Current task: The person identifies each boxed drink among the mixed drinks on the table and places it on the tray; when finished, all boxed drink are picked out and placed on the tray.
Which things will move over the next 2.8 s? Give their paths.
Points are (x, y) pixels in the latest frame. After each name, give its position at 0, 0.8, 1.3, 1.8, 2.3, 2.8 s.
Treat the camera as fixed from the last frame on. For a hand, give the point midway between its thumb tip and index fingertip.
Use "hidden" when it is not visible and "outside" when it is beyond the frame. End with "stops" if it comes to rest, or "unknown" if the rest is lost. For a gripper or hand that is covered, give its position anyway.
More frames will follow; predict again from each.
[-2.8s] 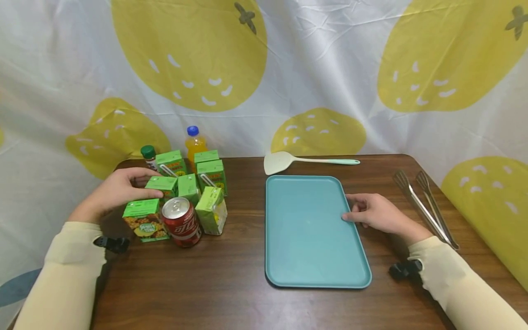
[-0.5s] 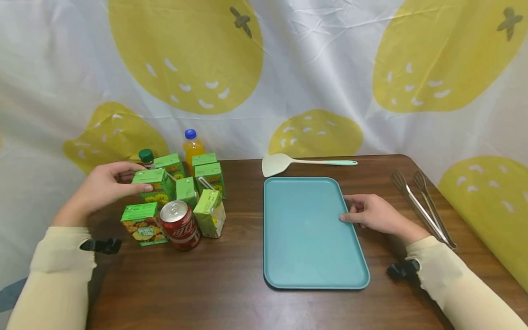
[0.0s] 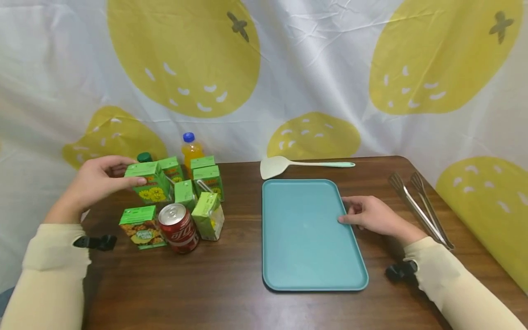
green chrysanthemum tea carton: (149, 182) (149, 165) (167, 159) (194, 156) (225, 155) (252, 161)
left hand: (153, 173) (153, 156) (170, 149) (197, 145) (228, 146) (254, 152)

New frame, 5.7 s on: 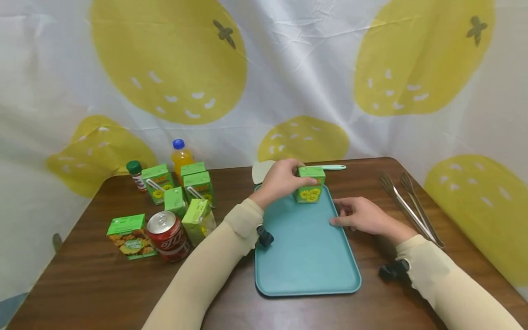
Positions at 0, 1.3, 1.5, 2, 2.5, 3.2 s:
left hand: (311, 177) (311, 171) (311, 170) (307, 158) (303, 147) (274, 145)

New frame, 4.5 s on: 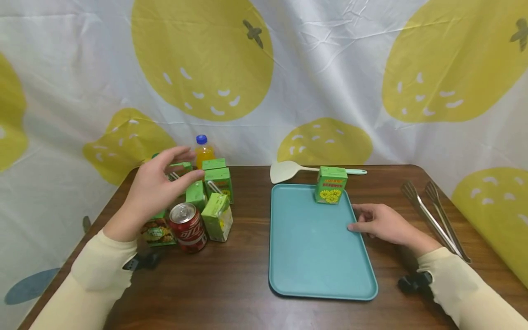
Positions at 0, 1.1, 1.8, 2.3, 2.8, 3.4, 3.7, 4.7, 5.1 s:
green and brown drink carton: (157, 230) (157, 230) (155, 225) (155, 225) (155, 225) (155, 225) (155, 225) (152, 220) (148, 210)

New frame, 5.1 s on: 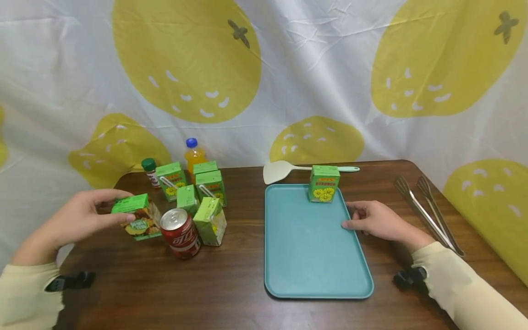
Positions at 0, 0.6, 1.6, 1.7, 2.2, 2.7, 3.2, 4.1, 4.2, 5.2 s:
green and brown drink carton: (139, 217) (139, 200) (165, 183) (170, 182) (192, 179) (220, 178) (244, 179) (287, 192) (294, 195) (319, 201)
left hand: (144, 205) (144, 187) (170, 173) (174, 172) (196, 167) (225, 168) (248, 169) (292, 183) (299, 184) (322, 190)

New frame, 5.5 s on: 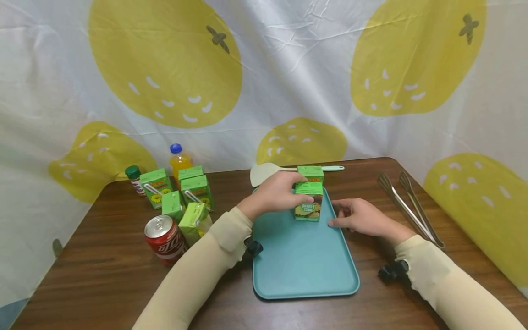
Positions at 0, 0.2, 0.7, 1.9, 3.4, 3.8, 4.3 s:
left hand: (312, 189) (313, 191) (311, 193) (305, 182) (217, 164) (192, 165) (174, 163)

